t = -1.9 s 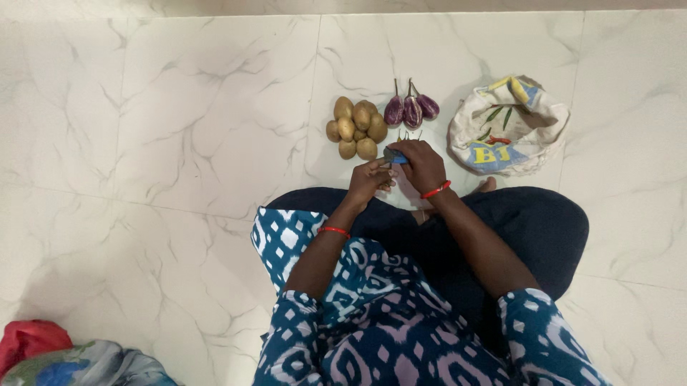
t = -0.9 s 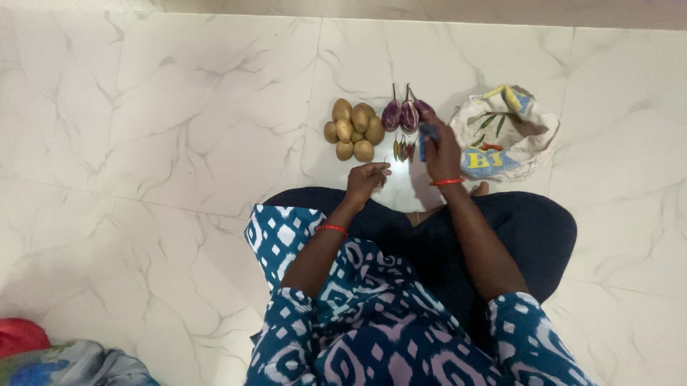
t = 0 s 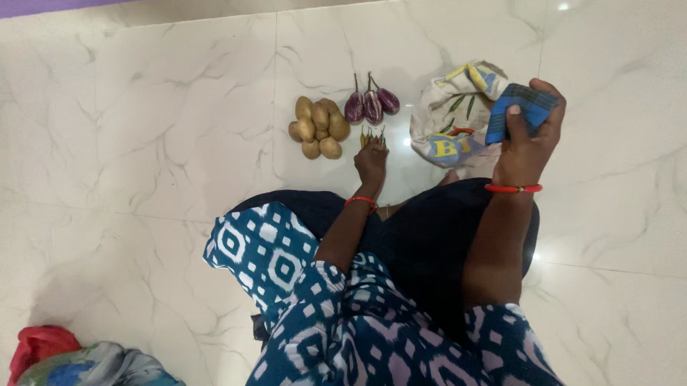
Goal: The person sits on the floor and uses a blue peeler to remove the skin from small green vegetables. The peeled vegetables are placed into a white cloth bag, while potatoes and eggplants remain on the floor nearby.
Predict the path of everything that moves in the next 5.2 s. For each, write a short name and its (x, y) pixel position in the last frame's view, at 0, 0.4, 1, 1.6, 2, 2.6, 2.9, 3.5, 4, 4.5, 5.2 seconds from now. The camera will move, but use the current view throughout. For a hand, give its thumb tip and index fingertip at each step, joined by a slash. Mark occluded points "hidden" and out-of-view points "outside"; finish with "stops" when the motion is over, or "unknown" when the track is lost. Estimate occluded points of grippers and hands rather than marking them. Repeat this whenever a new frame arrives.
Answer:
folded blue checked cloth: (517, 113) (513, 115) (517, 117) hidden hidden (394, 209) (376, 165) (353, 167) (347, 159) (352, 161) (365, 163)
green chili: (455, 104) (455, 104) (455, 104) (455, 104) (449, 100) (357, 198) (341, 175) (346, 177) (339, 169) (341, 168) hidden
left hand: (385, 150)/(382, 150) (387, 148)/(384, 147) (380, 164)/(377, 164) (381, 170)/(376, 169) (379, 175)/(374, 174) (353, 207)/(358, 198) (339, 174)/(339, 167) (337, 175)/(338, 171) (331, 175)/(329, 171) (333, 175)/(331, 170) (346, 171)/(343, 170)
right hand: (508, 109)/(533, 85) (504, 111)/(525, 87) (528, 85)/(526, 105) (445, 131)/(443, 109) (445, 116)/(451, 117) (367, 198)/(370, 195) (369, 146)/(364, 148) (350, 162)/(349, 151) (350, 172)/(352, 159) (351, 164)/(353, 155) (362, 152)/(361, 153)

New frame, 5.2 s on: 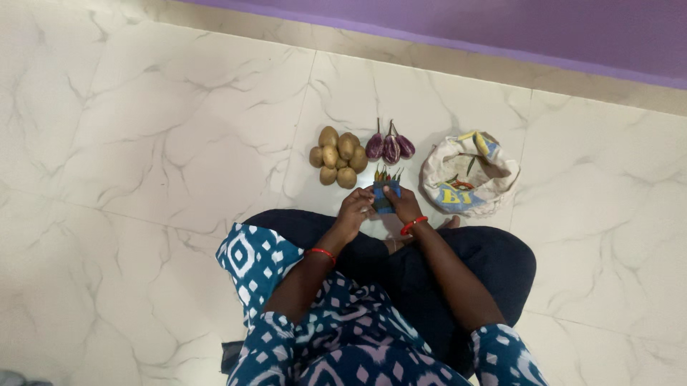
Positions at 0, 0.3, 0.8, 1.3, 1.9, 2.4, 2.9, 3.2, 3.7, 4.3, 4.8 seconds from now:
folded blue checked cloth: (384, 197) (383, 195) (383, 195) (385, 196) (399, 196) (380, 200) (392, 197) (395, 201) (403, 185) (385, 198) (388, 201)
left hand: (369, 201)/(366, 199) (373, 201)/(372, 197) (368, 195)/(372, 195) (375, 193)/(377, 186) (369, 189)/(371, 191) (371, 194)/(367, 192) (377, 194)/(376, 187) (379, 194)/(383, 186) (362, 182)/(363, 180) (375, 191)/(371, 191) (372, 187)/(377, 187)
right hand: (386, 187)/(380, 188) (378, 191)/(377, 181) (376, 194)/(373, 186) (378, 194)/(373, 187) (393, 182)/(390, 184) (375, 202)/(369, 183) (378, 194)/(378, 190) (381, 191)/(383, 199) (396, 178)/(402, 167) (375, 196)/(374, 186) (377, 192)/(379, 196)

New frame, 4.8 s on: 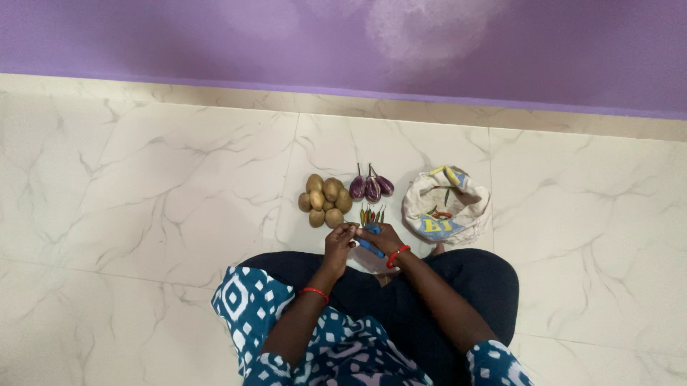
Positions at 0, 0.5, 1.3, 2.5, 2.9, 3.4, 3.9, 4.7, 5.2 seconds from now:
folded blue checked cloth: (370, 239) (367, 229) (377, 232) (388, 223) (372, 234) (382, 228) (364, 236) (371, 239) (383, 223)
right hand: (359, 232)/(362, 235) (362, 225)/(361, 217) (365, 225)/(369, 226) (381, 214)/(380, 209) (361, 228)/(361, 225) (374, 217)/(375, 218) (356, 232)/(353, 226) (360, 231)/(358, 240) (379, 213)/(376, 210)

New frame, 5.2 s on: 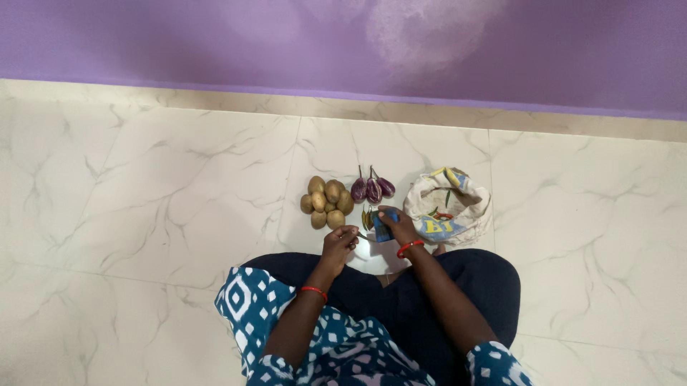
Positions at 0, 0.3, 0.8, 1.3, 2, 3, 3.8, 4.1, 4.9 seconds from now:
folded blue checked cloth: (384, 225) (363, 232) (372, 236) (385, 228) (367, 240) (374, 229) (375, 237) (373, 239) (378, 236)
green chili: (362, 236) (359, 234) (355, 230) (350, 226) hidden (360, 238) (355, 231) (353, 229) (366, 238)
left hand: (355, 231)/(358, 230) (354, 231)/(353, 230) (356, 231)/(357, 228) (340, 225)/(341, 225) (356, 236)/(353, 238) (354, 232)/(352, 230) (356, 232)/(359, 225) (341, 224)/(344, 222) (364, 244)/(363, 244)
right hand: (380, 215)/(377, 212) (356, 236)/(353, 222) (365, 231)/(363, 225) (379, 221)/(378, 219) (359, 238)/(356, 228) (370, 223)/(368, 216) (363, 234)/(363, 228) (363, 235)/(361, 232) (368, 230)/(369, 225)

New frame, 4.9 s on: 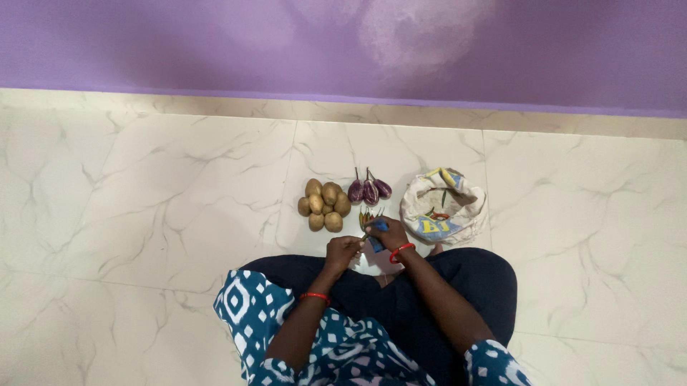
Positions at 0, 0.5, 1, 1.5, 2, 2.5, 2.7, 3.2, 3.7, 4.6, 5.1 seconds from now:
folded blue checked cloth: (377, 236) (445, 200) (475, 204) (476, 204) (474, 205) (497, 208) (502, 213) (496, 212) (499, 209) (449, 210) (379, 229)
green chili: (365, 238) (350, 228) (371, 231) (371, 230) (371, 232) (373, 233) (373, 233) (373, 233) (373, 233) hidden hidden
red chili: hidden hidden hidden hidden hidden (427, 224) (427, 224) (427, 224) (435, 206) (397, 225) (359, 249)
left hand: (362, 244)/(362, 244) (349, 238)/(353, 235) (368, 237)/(365, 237) (368, 236)/(367, 236) (368, 236)/(366, 236) (376, 233)/(369, 234) (410, 223)/(407, 215) (433, 202)/(426, 185) (434, 221)/(432, 213) (394, 232)/(396, 227) (344, 247)/(353, 240)
right hand: (367, 230)/(367, 225) (447, 197)/(456, 189) (474, 197)/(477, 192) (475, 197)/(475, 191) (473, 198)/(473, 193) (508, 199)/(501, 197) (514, 203)/(505, 200) (506, 200)/(496, 198) (511, 199)/(500, 196) (444, 207)/(449, 192) (374, 225)/(377, 212)

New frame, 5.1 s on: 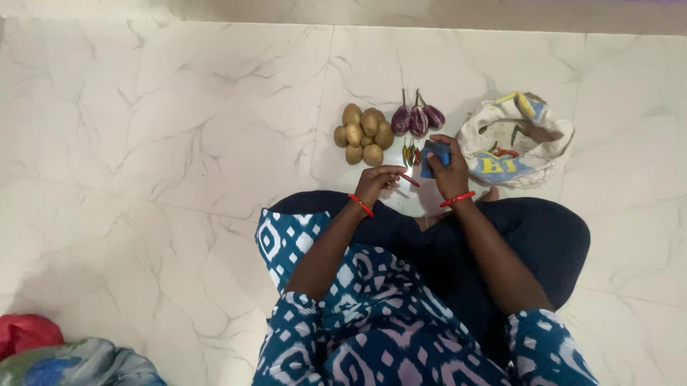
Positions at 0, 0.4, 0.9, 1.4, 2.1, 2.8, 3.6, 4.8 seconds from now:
folded blue checked cloth: (434, 159) (404, 173) (419, 169) (405, 167) (411, 174) (419, 162) (409, 177) (438, 153)
red chili: (409, 179) (395, 172) (387, 163) (401, 170) (396, 168) (390, 167) (393, 168) (397, 174)
left hand: (393, 177)/(403, 169) (394, 173)/(390, 169) (376, 163)/(373, 159) (388, 168)/(386, 167) (391, 168)/(392, 164) (375, 158)/(376, 157) (391, 168)/(395, 163) (401, 175)/(389, 164)
right hand: (428, 154)/(433, 139) (396, 172)/(394, 159) (410, 166)/(407, 158) (404, 160)/(398, 150) (399, 167)/(399, 165) (413, 153)/(409, 148) (397, 167)/(398, 172) (430, 143)/(433, 136)

